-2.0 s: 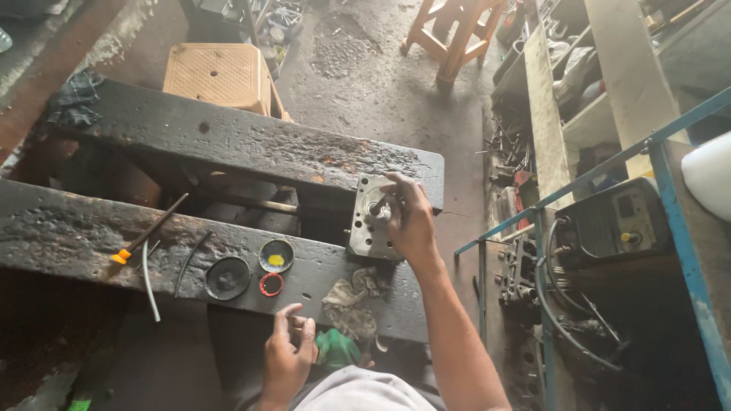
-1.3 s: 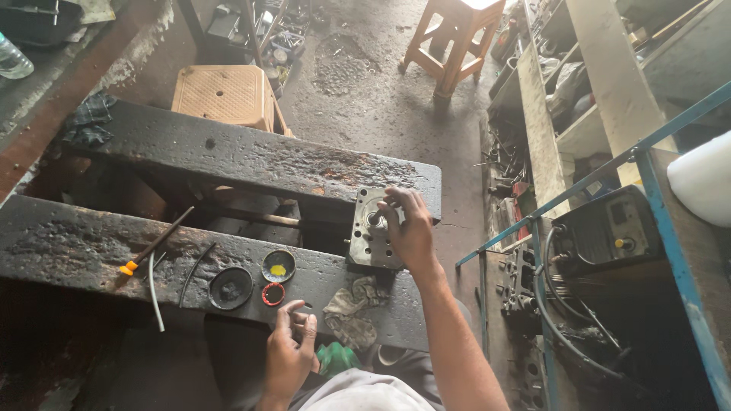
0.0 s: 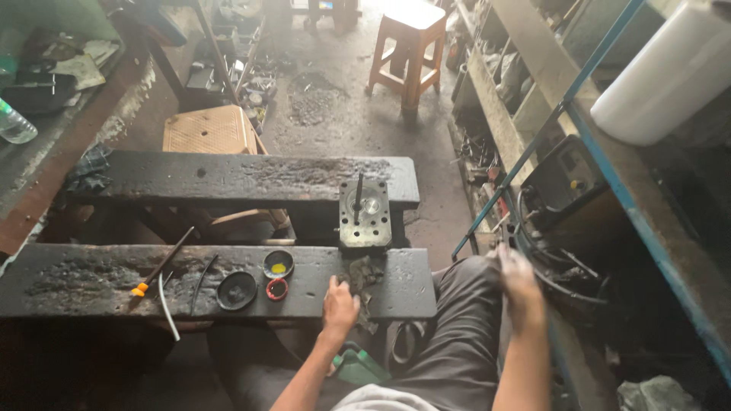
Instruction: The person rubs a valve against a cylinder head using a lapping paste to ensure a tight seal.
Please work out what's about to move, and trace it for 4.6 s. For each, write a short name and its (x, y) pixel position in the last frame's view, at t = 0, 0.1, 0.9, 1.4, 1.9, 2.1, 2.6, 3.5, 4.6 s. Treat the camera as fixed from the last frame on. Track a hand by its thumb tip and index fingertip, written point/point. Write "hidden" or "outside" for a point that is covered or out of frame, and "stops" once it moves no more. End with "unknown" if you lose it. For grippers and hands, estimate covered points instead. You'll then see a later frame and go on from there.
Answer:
left hand: (357, 297)/(347, 288) (357, 295)/(346, 287) (342, 294)/(332, 287) (343, 299)/(333, 280) (340, 292)/(334, 286) (342, 294)/(336, 288) (344, 301)/(338, 292) (348, 310)/(341, 291) (349, 311)/(341, 294)
right hand: (504, 241)/(489, 244) (512, 246)/(482, 248) (447, 208)/(458, 204) (438, 265)/(460, 263) (443, 274)/(466, 271) (437, 271)/(458, 267) (424, 265)/(445, 259) stops

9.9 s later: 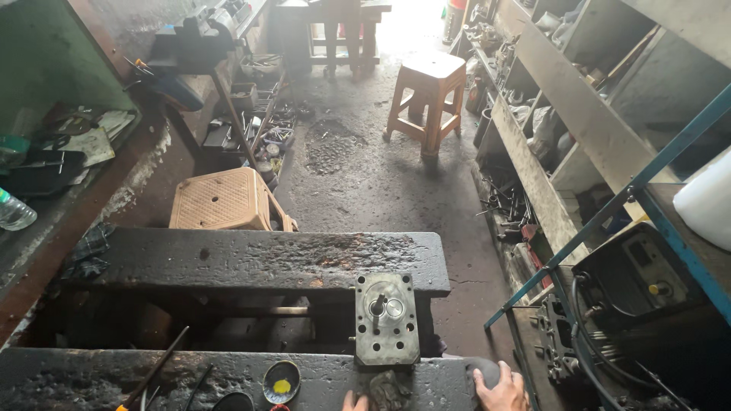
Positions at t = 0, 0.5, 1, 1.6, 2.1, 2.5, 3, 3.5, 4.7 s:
metal engine valve with dark stem: (378, 307) (378, 307) (378, 307) (378, 307) (378, 307) (378, 307) (369, 302) (372, 299) (375, 292)
left hand: (378, 391)/(369, 376) (379, 392)/(370, 375) (400, 388)/(386, 357) (399, 384)/(381, 346) (401, 387)/(394, 350) (370, 357)/(359, 318) (365, 341)/(357, 299) stops
right hand: (473, 369)/(502, 355) (476, 367)/(503, 355) (469, 363)/(494, 351) (470, 355)/(495, 344) (470, 357)/(495, 345) (446, 321)/(456, 299) (369, 297)/(372, 286) (375, 289)/(369, 276) (375, 287)/(372, 278)

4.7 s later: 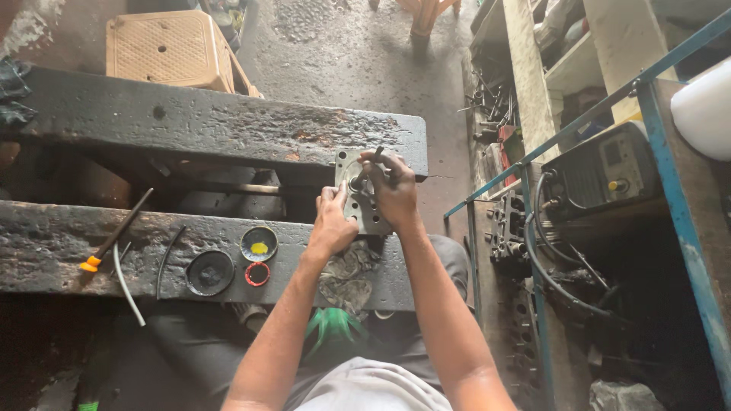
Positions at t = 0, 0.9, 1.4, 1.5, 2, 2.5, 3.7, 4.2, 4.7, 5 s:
metal engine valve with dark stem: (367, 170) (365, 178) (359, 186) (362, 189) (362, 186) (364, 189) (369, 189) (366, 193) (365, 195) (369, 189)
dirty grey rag: (348, 277) (348, 277) (348, 277) (348, 277) (348, 277) (366, 276) (369, 280) (370, 281) (356, 287) (356, 287)
left hand: (348, 221)/(342, 181) (354, 269)/(337, 236) (354, 288)/(352, 282) (358, 289)/(355, 285) (354, 285)/(353, 280) (358, 269)/(352, 267) (356, 274)/(352, 269) (361, 280)/(353, 270) (352, 282)/(350, 271) (363, 258)/(359, 241)
right hand: (366, 167)/(363, 158) (366, 177)/(365, 165) (350, 163)/(356, 151) (357, 138)/(358, 164) (376, 120)/(382, 159) (370, 121)/(371, 158) (381, 122)/(386, 160) (380, 128)/(384, 163) (378, 131)/(382, 170) (388, 134)/(370, 167)

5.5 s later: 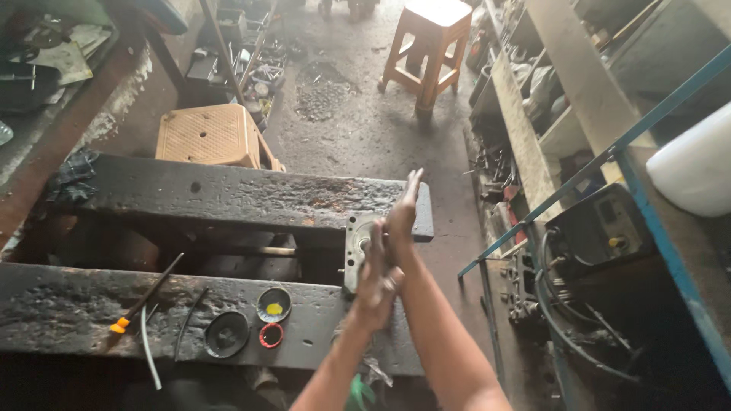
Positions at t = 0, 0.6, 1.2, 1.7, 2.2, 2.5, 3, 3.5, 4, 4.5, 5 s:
metal engine valve with dark stem: (368, 243) hidden hidden hidden hidden (355, 244) (351, 243) (366, 240) (352, 243) (350, 248) hidden
left hand: (399, 270)/(375, 221) (345, 214)/(346, 190) (338, 205)/(345, 177) (332, 225)/(342, 194) (374, 246)/(366, 207) (355, 259)/(340, 230) (382, 251)/(354, 215) (391, 275)/(366, 235) (285, 279)/(284, 265) (285, 276)/(286, 263) (343, 201)/(355, 172)
right hand: (411, 185)/(422, 167) (389, 205)/(390, 186) (382, 221)/(384, 205) (376, 219)/(382, 202) (385, 196)/(395, 181) (388, 195)/(389, 177) (396, 191)/(397, 174) (401, 174)/(402, 156) (371, 216)/(379, 238) (367, 219)/(381, 240) (395, 194)/(380, 190)

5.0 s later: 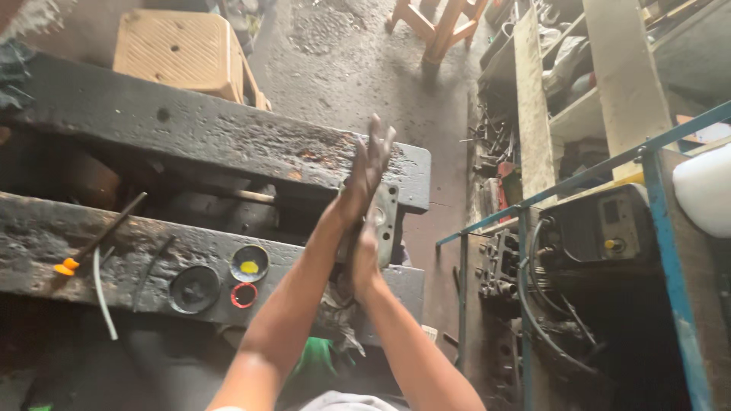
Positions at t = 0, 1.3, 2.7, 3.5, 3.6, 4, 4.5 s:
left hand: (358, 162)/(374, 131) (345, 149)/(359, 120) (285, 300)/(248, 268) (290, 297)/(255, 273) (290, 297)/(258, 274) (289, 288)/(258, 271) (282, 280)/(251, 254)
right hand: (415, 166)/(395, 157) (363, 214)/(369, 177) (361, 212)/(385, 205) (397, 190)/(394, 218) (395, 189)/(390, 218) (405, 191)/(398, 221) (549, 143)/(477, 94)

